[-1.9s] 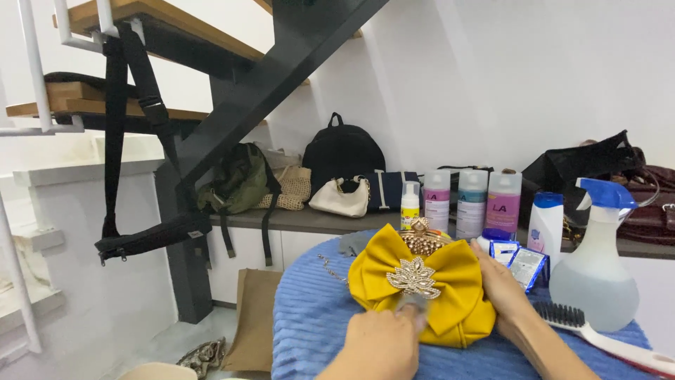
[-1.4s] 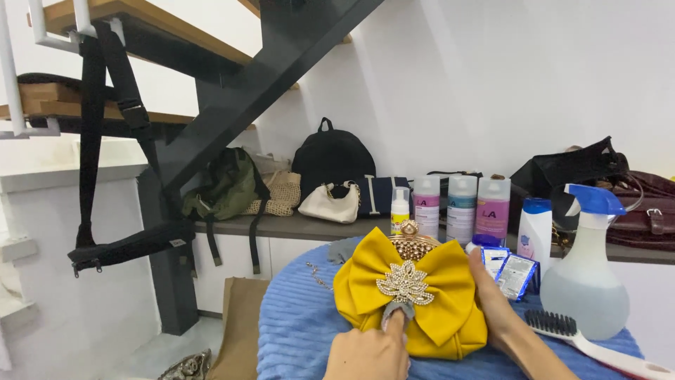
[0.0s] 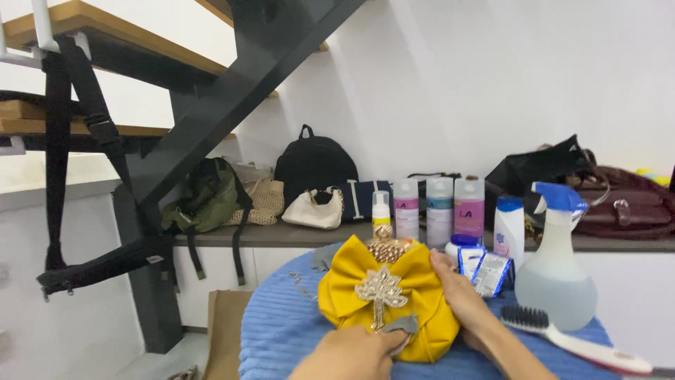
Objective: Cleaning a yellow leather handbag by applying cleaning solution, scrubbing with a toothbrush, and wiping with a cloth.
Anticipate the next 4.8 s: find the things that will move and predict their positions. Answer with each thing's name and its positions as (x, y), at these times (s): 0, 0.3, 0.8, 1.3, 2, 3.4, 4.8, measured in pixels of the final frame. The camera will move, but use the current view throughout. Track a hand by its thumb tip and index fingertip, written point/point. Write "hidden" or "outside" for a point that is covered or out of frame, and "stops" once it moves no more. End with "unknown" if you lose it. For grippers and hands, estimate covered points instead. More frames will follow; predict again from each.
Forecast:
pale pink and grey cloth: (401, 330) (406, 331) (405, 282) (417, 336) (448, 318) (376, 323) (443, 260)
left hand: (388, 358)/(407, 342) (413, 309)/(433, 284) (412, 306)/(411, 283) (413, 343)/(445, 333) (466, 358)/(435, 341) (375, 323)/(389, 321) (369, 282)/(360, 297)
right hand: (431, 253)/(408, 278) (440, 254)/(421, 259) (434, 258)/(416, 276) (439, 255)/(416, 279) (451, 254)/(427, 256) (418, 285)/(410, 270) (453, 274)/(448, 249)

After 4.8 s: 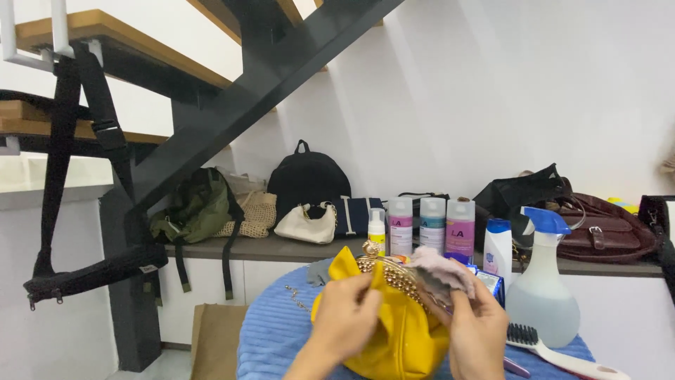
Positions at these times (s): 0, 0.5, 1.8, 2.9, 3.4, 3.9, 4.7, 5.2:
yellow leather handbag with jeweled bow: (388, 319) (369, 315) (383, 316) (385, 317) (358, 318) (378, 319) (412, 329) (416, 329)
pale pink and grey cloth: (442, 273) (363, 360) hidden (345, 367) (379, 312) (340, 362) (535, 318) (482, 274)
left hand: (373, 293)/(364, 307) (345, 289)/(341, 301) (356, 284)/(365, 279) (349, 280)/(350, 289) (354, 278)/(358, 281) (356, 278)/(360, 283) (412, 312)/(443, 294) (436, 303)/(449, 296)
right hand: (452, 286)/(447, 264) (367, 372)/(356, 347) unknown

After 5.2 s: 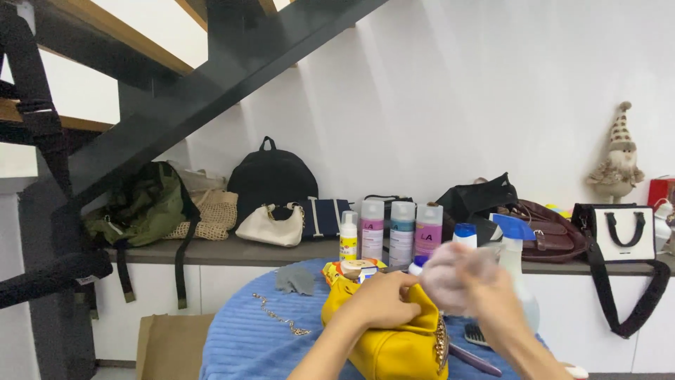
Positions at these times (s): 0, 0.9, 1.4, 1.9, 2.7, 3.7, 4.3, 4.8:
yellow leather handbag with jeweled bow: (392, 336) (393, 344) (377, 336) (379, 337) (333, 325) (302, 336) (311, 333) (314, 334)
pale pink and grey cloth: (454, 277) (502, 325) (445, 347) (485, 355) (483, 350) (346, 332) (345, 363) (342, 368)
left hand: (414, 308)/(424, 299) (395, 321)/(396, 318) (396, 327)/(400, 328) (459, 323)/(404, 315) (327, 354)/(335, 358) (323, 302)/(312, 306) (329, 304)/(316, 309) (329, 304)/(317, 308)
right hand: (455, 276)/(454, 266) (494, 284)/(483, 282) (425, 345)/(414, 320) (488, 352)/(459, 343) (491, 314)/(484, 323) (352, 317)/(348, 345) outside/(327, 368) outside

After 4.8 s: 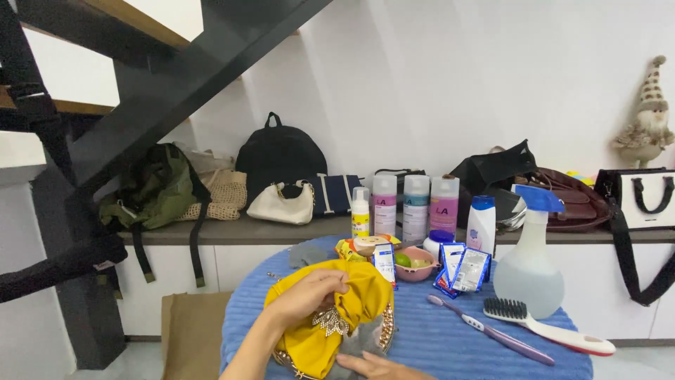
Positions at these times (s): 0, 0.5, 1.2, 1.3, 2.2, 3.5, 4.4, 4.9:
yellow leather handbag with jeweled bow: (332, 319) (330, 314) (339, 314) (339, 316) (342, 319) (331, 315) (328, 308) (342, 297)
pale pink and grey cloth: (361, 348) (390, 301) (391, 276) (398, 274) (379, 298) (458, 330) (385, 292) (456, 304)
left hand: (346, 288)/(334, 293) (340, 292)/(341, 284) (334, 277)/(329, 298) (339, 273)/(338, 291) (338, 286)/(336, 284) (378, 315)/(408, 304) (368, 242)/(369, 305) (367, 242)/(370, 294)
right hand: outside/(336, 360) (405, 256)/(387, 262) (351, 283)/(360, 277) (355, 278)/(375, 277) (379, 299)/(375, 298) (492, 303)/(459, 309) (379, 302)/(369, 297) (465, 265)/(453, 279)

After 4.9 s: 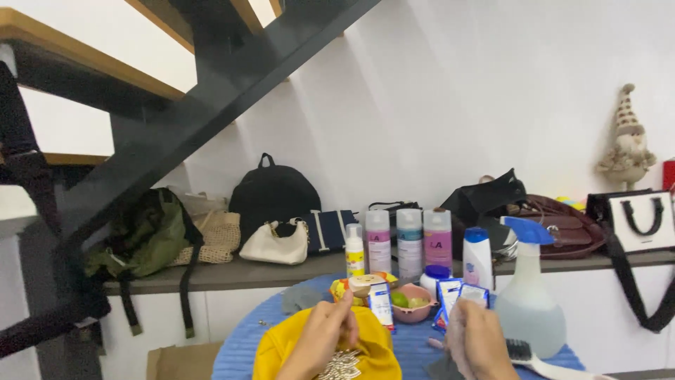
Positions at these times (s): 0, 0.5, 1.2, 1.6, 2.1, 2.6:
yellow leather handbag with jeweled bow: (329, 348) (328, 351) (347, 334) (374, 329) (356, 345) (346, 341)
pale pink and grey cloth: (451, 348) (435, 374) stops
left hand: (353, 287)/(358, 343) outside (341, 270)/(334, 295) (373, 300)/(380, 286) (341, 320)/(340, 295) (388, 361)/(381, 321)
right hand: (458, 304)/(448, 319) (416, 316)/(456, 281) (414, 323)/(402, 312) (378, 314)/(366, 293) (384, 308)/(371, 293) (422, 328)/(409, 308)

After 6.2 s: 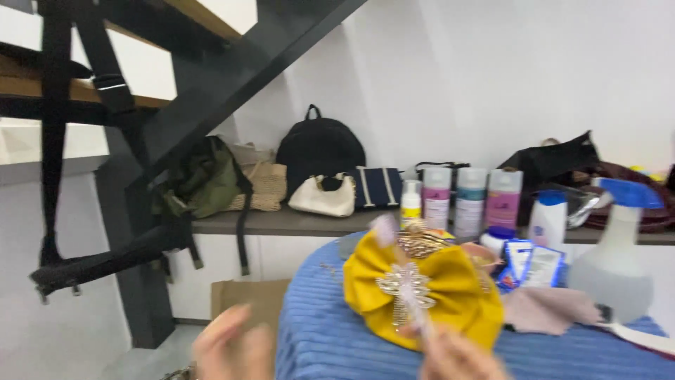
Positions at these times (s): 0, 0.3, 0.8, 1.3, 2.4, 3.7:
yellow leather handbag with jeweled bow: (422, 290) (421, 270) (435, 281) (432, 282) (435, 285) (429, 280)
purple and white toothbrush: (411, 296) (574, 265) (530, 305) (533, 304) (536, 286) (527, 296)
left hand: (261, 331)/(239, 320) (498, 247)/(478, 195) (445, 260)/(470, 229) (447, 270)/(463, 244) (446, 274)/(458, 249) (441, 273)/(455, 250)
right hand: (448, 329)/(412, 323) (591, 312)/(571, 299) (587, 361)/(548, 306) (606, 338)/(537, 298) (602, 318)/(547, 278) (594, 332)/(525, 290)

